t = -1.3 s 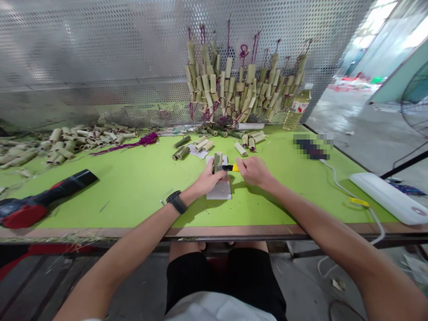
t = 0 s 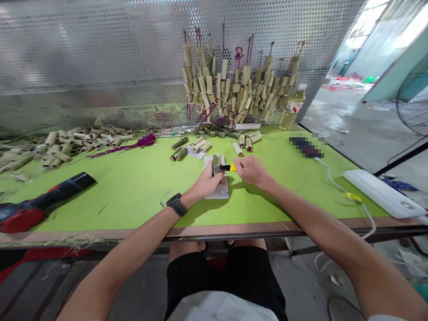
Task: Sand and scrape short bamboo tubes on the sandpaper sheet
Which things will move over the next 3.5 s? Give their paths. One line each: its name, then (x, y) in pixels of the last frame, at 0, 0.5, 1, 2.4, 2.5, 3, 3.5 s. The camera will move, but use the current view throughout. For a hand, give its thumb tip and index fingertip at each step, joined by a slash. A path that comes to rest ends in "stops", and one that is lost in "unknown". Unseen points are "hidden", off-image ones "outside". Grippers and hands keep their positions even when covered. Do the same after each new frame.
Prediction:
yellow and black utility knife: (232, 168) (255, 150) (233, 167) (234, 168) (237, 157) (234, 164) (233, 165)
left hand: (225, 174)/(222, 165) (230, 175)/(225, 169) (227, 171)/(221, 162) (228, 177)/(223, 169) (233, 182)/(227, 175) (229, 170)/(222, 169) (229, 178)/(223, 171)
right hand: (233, 159)/(240, 174) (259, 144)/(258, 157) (233, 160)/(239, 173) (236, 158)/(240, 173) (245, 152)/(246, 166) (235, 155)/(241, 170) (238, 155)/(241, 171)

